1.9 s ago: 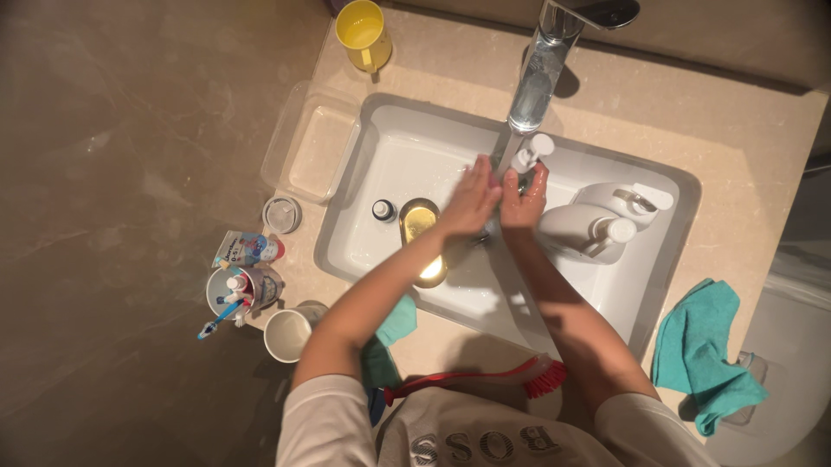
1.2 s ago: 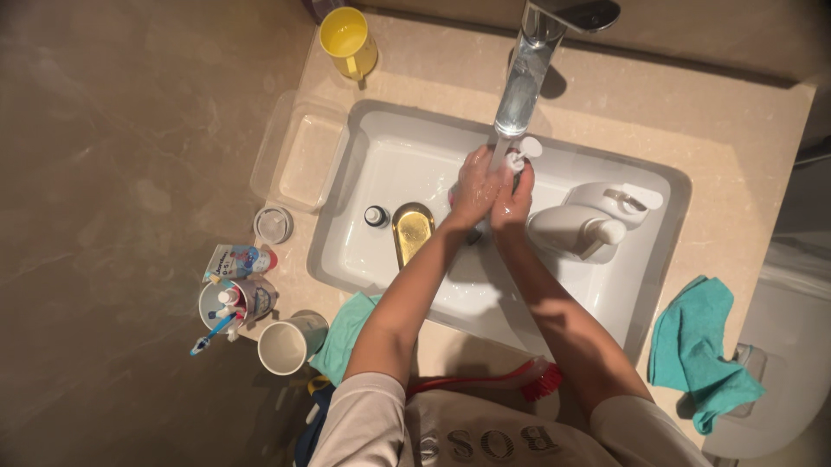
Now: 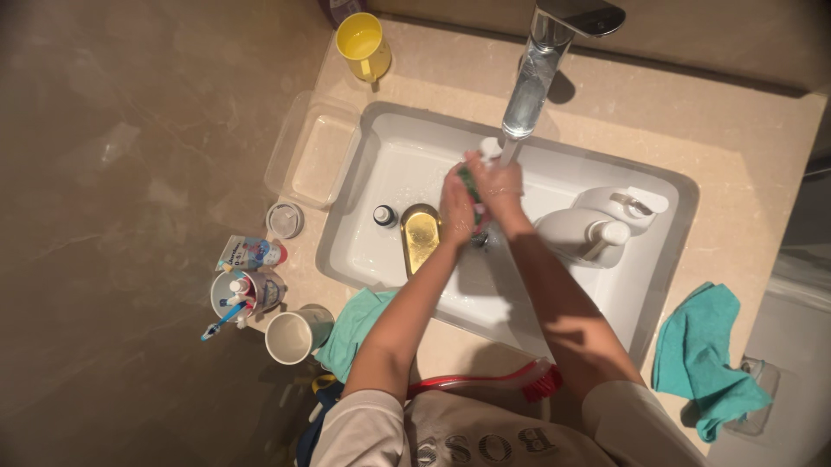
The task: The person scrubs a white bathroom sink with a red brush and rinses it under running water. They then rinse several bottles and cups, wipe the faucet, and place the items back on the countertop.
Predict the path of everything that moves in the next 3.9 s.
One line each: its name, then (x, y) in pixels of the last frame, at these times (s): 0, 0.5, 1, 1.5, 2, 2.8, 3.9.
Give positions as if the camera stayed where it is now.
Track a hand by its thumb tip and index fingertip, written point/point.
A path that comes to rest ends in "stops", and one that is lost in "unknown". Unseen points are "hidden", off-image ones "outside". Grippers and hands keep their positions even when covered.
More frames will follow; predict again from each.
green soap pump bottle: (475, 192) (470, 205) (472, 200) (525, 194) (526, 187) (510, 203) (471, 180)
left hand: (457, 176)/(460, 167) (479, 190)/(458, 183) (464, 172)/(459, 161) (505, 174)/(513, 156) (476, 177)/(488, 174) (508, 170)/(516, 177) (465, 177)/(449, 165)
right hand: (471, 154)/(481, 151) (462, 168)/(475, 148) (481, 163)/(482, 157) (505, 192)/(531, 186) (505, 190)/(555, 181) (491, 210)/(540, 195) (513, 177)/(483, 176)

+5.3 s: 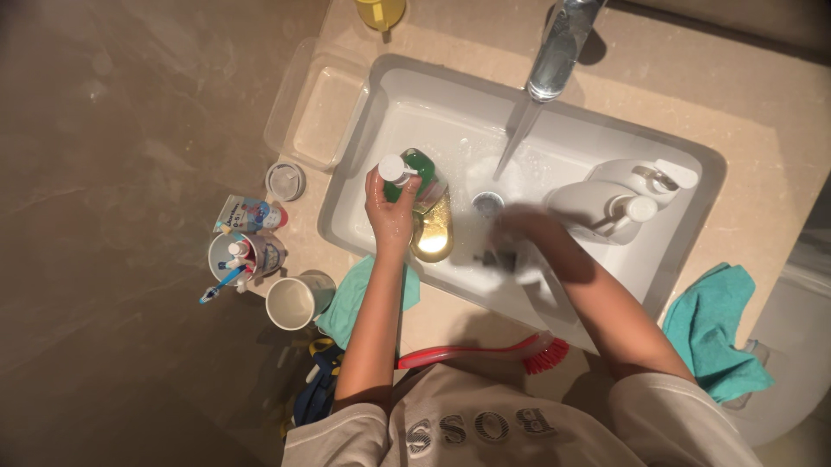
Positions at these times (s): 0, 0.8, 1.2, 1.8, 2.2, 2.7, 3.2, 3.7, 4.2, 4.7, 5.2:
green soap pump bottle: (415, 178) (509, 210) (510, 224) (518, 196) (507, 201) (477, 208) (471, 193) (450, 195) (424, 199) (420, 204) (416, 216)
teal cleaning cloth: (713, 331) (713, 331) (713, 331) (713, 331) (713, 331) (774, 167) (608, 81) outside outside (435, 40) (767, 28)
left hand: (420, 177)/(398, 162) (496, 170)/(489, 146) (514, 175)/(514, 157) (522, 178)/(505, 142) (510, 175)/(480, 142) (466, 186)/(440, 156) (455, 180)/(426, 149) (439, 182)/(412, 154) (418, 200)/(392, 170) (410, 200)/(388, 167) (406, 204)/(381, 178)
right hand: (495, 207)/(495, 208) (517, 135)/(501, 138) (532, 128)/(518, 131) (507, 218)/(499, 202) (621, 335)/(646, 305) (729, 200)/(776, 174) (611, 111)/(590, 81) (489, 20)/outside (459, 24)/outside (438, 72)/(426, 43) (764, 71)/(757, 51)

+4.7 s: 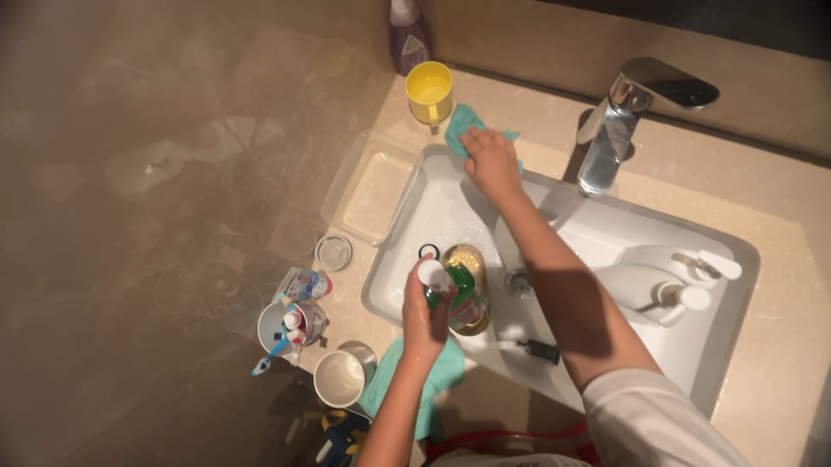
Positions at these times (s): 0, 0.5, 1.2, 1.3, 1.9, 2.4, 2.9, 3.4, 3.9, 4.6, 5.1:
green soap pump bottle: (458, 293) (454, 303) (442, 305) (445, 305) (439, 302) (442, 306) (452, 307) (451, 307) (448, 303) (449, 298) (456, 282)
teal cleaning cloth: (470, 132) (791, 160) (771, 204) stops
gold oval tray: (465, 272) (465, 272) (473, 285) (493, 272) (533, 273) (540, 226) (548, 238) (503, 243) (496, 244) (511, 115) (518, 119)
left hand: (448, 288)/(429, 255) (447, 296)/(423, 267) (436, 303)/(403, 276) (438, 302)/(405, 274) (433, 301)/(400, 273) (433, 304)/(399, 275) (442, 305)/(408, 274) (439, 302)/(407, 274) (432, 301)/(413, 281) (439, 293)/(422, 283) (445, 277)/(429, 266)
right hand: (472, 161)/(463, 135) (798, 205)/(790, 186) (496, 279)/(499, 281) (514, 275)/(514, 270) (554, 276)/(554, 275) (557, 230)/(551, 220) (540, 225)/(529, 224) (529, 239)/(527, 231) (533, 230)/(524, 218) (535, 97)/(536, 91) (516, 96)/(519, 81)

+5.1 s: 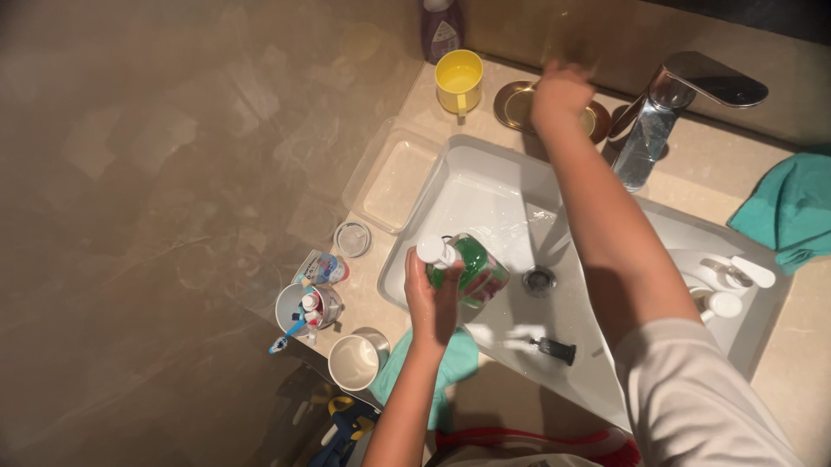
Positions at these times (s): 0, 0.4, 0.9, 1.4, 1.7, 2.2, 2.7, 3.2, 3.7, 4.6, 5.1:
green soap pump bottle: (470, 269) (500, 220) (581, 151) (599, 102) (604, 104) (601, 96) stops
small dark spray bottle: (447, 240) (447, 240) (447, 240) (457, 239) (464, 238) (542, 252) (578, 253) (575, 221) (565, 231) (553, 229) (545, 234)
left hand: (462, 260)/(446, 248) (504, 231)/(487, 201) (568, 198)/(539, 144) (470, 255)/(463, 225) (466, 247)/(456, 229) (541, 246)/(534, 229) (582, 219)/(588, 210) (570, 217)/(577, 208) (596, 232)/(582, 220) (564, 233)/(561, 215) (549, 236)/(551, 223)
right hand: (552, 88)/(556, 72) (488, 235)/(504, 193) (631, 122)/(652, 91) (647, 45)/(676, 48) (651, 34)/(677, 46) (627, 175)/(617, 192) (602, 213)/(589, 216) (579, 225)/(587, 213) (567, 247)/(576, 238) (562, 249)/(565, 250) (566, 246)/(558, 244)

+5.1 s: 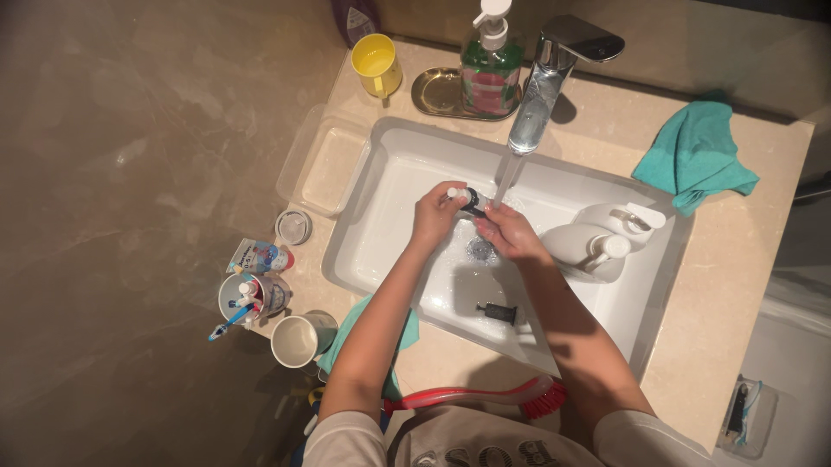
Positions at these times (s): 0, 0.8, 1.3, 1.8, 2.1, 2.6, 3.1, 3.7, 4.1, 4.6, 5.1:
small dark spray bottle: (473, 202) (450, 175) (441, 74) stops
white cup with colorful print: (301, 340) (301, 340) (301, 340) (301, 340) (301, 340) (301, 340) (372, 271) (505, 191) (492, 207) stops
left hand: (463, 197)/(463, 185) (454, 175)/(453, 159) (442, 60)/(439, 43) (443, 87)/(412, 81) (458, 132)/(436, 113) (367, 332)/(346, 315) (367, 342)/(332, 323) (509, 226)/(489, 177) (498, 231)/(484, 184) stops
right hand: (490, 208)/(485, 208) (463, 249)/(465, 232) (463, 274)/(464, 249) (463, 264)/(465, 244) (453, 275)/(450, 258) (386, 307)/(369, 280) (374, 287)/(389, 263) (488, 209)/(505, 206) (483, 227)/(491, 225) (482, 229)/(488, 225) (476, 225)/(488, 225)

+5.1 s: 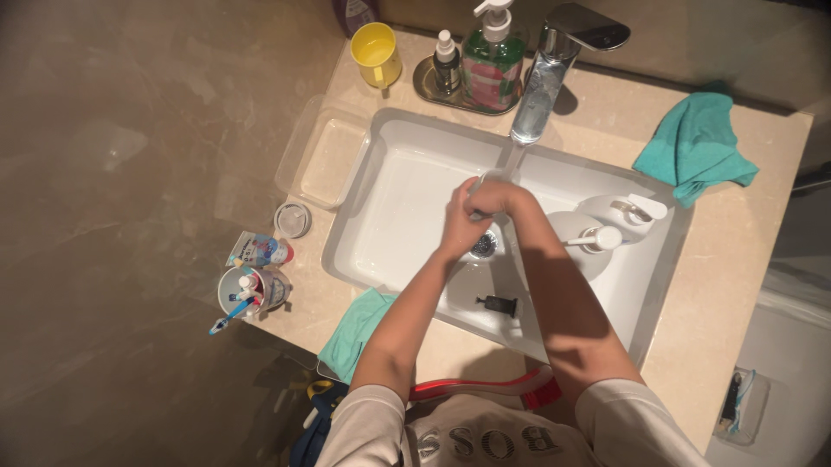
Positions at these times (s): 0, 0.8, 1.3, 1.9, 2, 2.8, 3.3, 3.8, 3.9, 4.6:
white cup with colorful print: (484, 197) (486, 210) (483, 206) (488, 203) (497, 201) (498, 252) (540, 250) (601, 93) (596, 91) (499, 135)
left hand: (489, 219)/(475, 177) (474, 184)/(480, 193) (471, 200)/(476, 214) (470, 177)/(491, 187) (475, 176)/(495, 182) (503, 164)/(503, 176) (479, 238)/(474, 229) (480, 265)/(476, 241) (485, 268)/(481, 243) (347, 272)/(311, 273)
right hand: (468, 214)/(480, 215) (517, 181)/(498, 192) (475, 189)/(489, 184) (477, 184)/(516, 168) (480, 193)/(524, 165) (496, 217)/(497, 207) (550, 211)/(541, 184) (584, 116)/(637, 60) (580, 111)/(634, 54) (311, 252)/(296, 233)

